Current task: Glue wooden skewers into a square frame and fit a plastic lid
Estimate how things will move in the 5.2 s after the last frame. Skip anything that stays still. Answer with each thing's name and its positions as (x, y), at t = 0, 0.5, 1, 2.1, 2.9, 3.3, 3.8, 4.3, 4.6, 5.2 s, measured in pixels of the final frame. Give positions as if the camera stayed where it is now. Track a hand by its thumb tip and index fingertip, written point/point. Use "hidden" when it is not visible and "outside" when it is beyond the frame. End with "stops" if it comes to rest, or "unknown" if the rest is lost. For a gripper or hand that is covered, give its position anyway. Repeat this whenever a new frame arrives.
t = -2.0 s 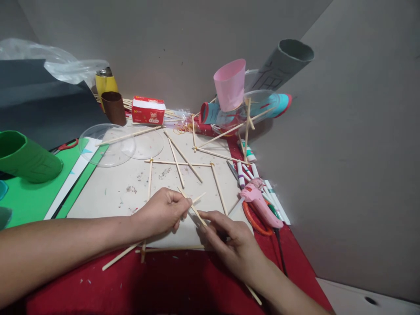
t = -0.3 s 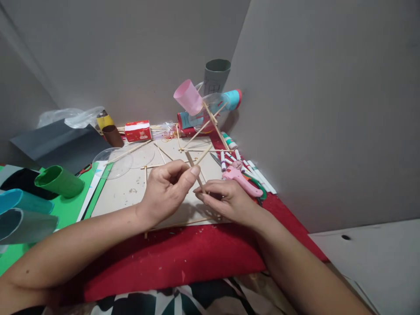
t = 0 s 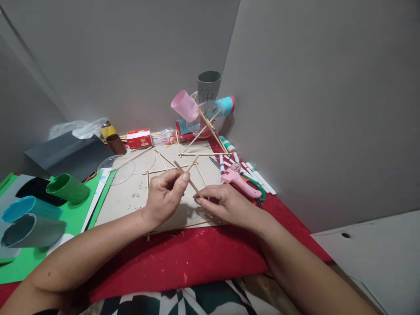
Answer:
wooden skewer: (178, 185) (173, 195) (177, 196) (177, 198) (173, 204) (172, 202) (172, 200) (170, 197) (173, 193) (174, 196)
wooden skewer: (198, 192) (196, 196) (195, 193) (197, 195) (196, 196) (195, 193) (195, 192) (192, 194) (193, 196) (194, 200)
left hand: (187, 174)/(183, 194) (179, 206)/(182, 195) (161, 223)/(166, 220) (158, 228)/(158, 233) (153, 235)/(155, 238) (154, 234)/(158, 236) (158, 230)/(162, 230) (160, 221)/(164, 201) (175, 200)/(181, 193) (176, 201)/(183, 205)
right hand: (198, 200)/(200, 211) (200, 207)/(197, 212) (203, 209)/(198, 212) (205, 211)/(207, 221) (205, 211)/(211, 222) (205, 210)/(212, 221) (204, 210)/(210, 221) (206, 210)/(207, 220) (206, 210)/(204, 218) (210, 209)/(206, 218)

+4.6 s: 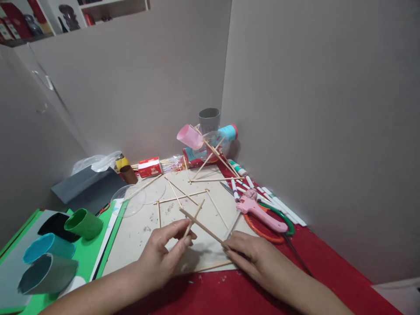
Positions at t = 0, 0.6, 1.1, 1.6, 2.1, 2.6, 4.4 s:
wooden skewer: (187, 231) (188, 234) (193, 232) (196, 239) (193, 244) (189, 241) hidden
wooden skewer: (209, 232) (211, 237) (212, 235) (216, 242) (214, 239) (211, 234) (209, 223)
left hand: (190, 240)/(196, 231) (190, 241)/(198, 245) (193, 244)/(203, 237) (192, 258)/(202, 244) (167, 280)/(173, 261) (172, 287)/(178, 285) unknown
right hand: (226, 250)/(224, 260) (230, 249)/(227, 260) (229, 251)/(219, 252) (230, 257)/(219, 253) (231, 256)/(222, 254) (230, 255)/(225, 258) (229, 248)/(236, 259)

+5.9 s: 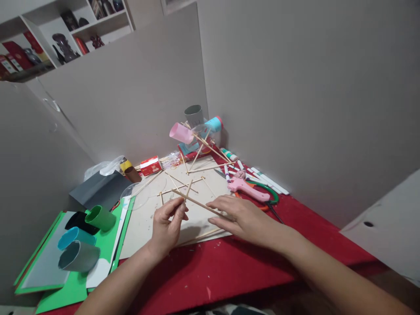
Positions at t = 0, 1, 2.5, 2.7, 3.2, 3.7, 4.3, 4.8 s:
wooden skewer: (182, 204) (189, 210) (187, 211) (182, 211) (170, 210) (170, 212) stops
wooden skewer: (203, 206) (203, 209) (201, 209) (202, 208) (194, 201) (193, 199) (196, 196) (200, 196)
left hand: (184, 208)/(186, 200) (190, 210)/(195, 211) (194, 204)/(193, 218) (188, 200)/(189, 209) (172, 191)/(173, 202) (173, 193)/(176, 203) (176, 189)/(182, 197) (179, 188)/(183, 196)
right hand: (211, 219)/(207, 211) (198, 210)/(196, 218) (199, 211)/(198, 215) (209, 195)/(202, 194) (207, 210)/(214, 217) (207, 204)/(215, 216) (208, 202)/(203, 206) (210, 198)/(204, 199)

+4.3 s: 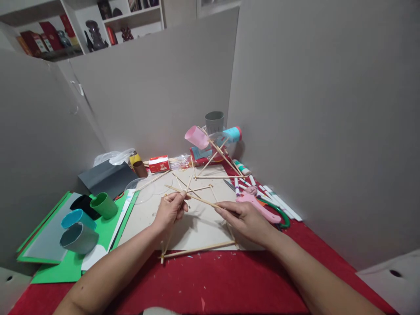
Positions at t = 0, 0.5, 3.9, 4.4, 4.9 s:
wooden skewer: (176, 217) (175, 215) (170, 232) stops
wooden skewer: (205, 202) (209, 202) (188, 226) stops
pink hot glue gun: (257, 205) (257, 205) hidden hidden (251, 198)
left hand: (186, 191)/(190, 200) (189, 190)/(191, 199) (184, 212)/(186, 225) stops

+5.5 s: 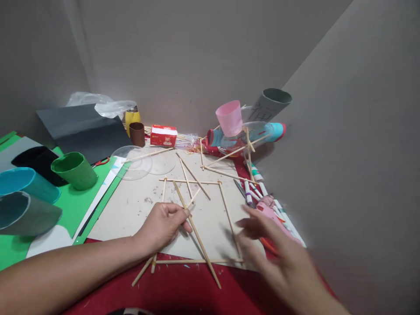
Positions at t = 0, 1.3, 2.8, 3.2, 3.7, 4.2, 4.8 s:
wooden skewer: (167, 236) (167, 239) (163, 246) (163, 246) (162, 246) stops
wooden skewer: (196, 233) (205, 231) (205, 233) (203, 234) (203, 235) (204, 230) (206, 230)
left hand: (192, 209)/(190, 228) (192, 216)/(192, 229) (192, 216)/(191, 224) (187, 220)/(189, 227) (187, 221)/(188, 230) (190, 216)/(189, 221) (191, 216)/(183, 210)
right hand: (244, 238)/(242, 212) (210, 238)/(197, 227) (215, 244)/(200, 227) (214, 244)/(198, 228) (213, 245)/(197, 228) (215, 240)/(200, 226) (215, 241)/(201, 225)

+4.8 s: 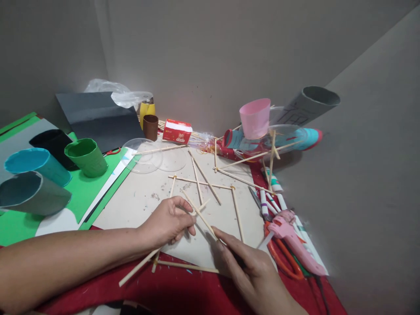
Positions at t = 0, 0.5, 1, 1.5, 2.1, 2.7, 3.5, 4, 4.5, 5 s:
wooden skewer: (165, 242) (167, 241) (172, 242) (172, 242) (172, 243) (172, 245) (172, 247) (172, 244) (178, 236) (177, 238)
left hand: (200, 219)/(191, 210) (201, 216)/(192, 210) (207, 218)/(197, 214) (207, 219)/(198, 215) (207, 218)/(199, 209) (208, 219)/(199, 211) (209, 219)/(202, 214) (209, 220)/(201, 216) (208, 225)/(200, 222) (211, 223)/(200, 228)

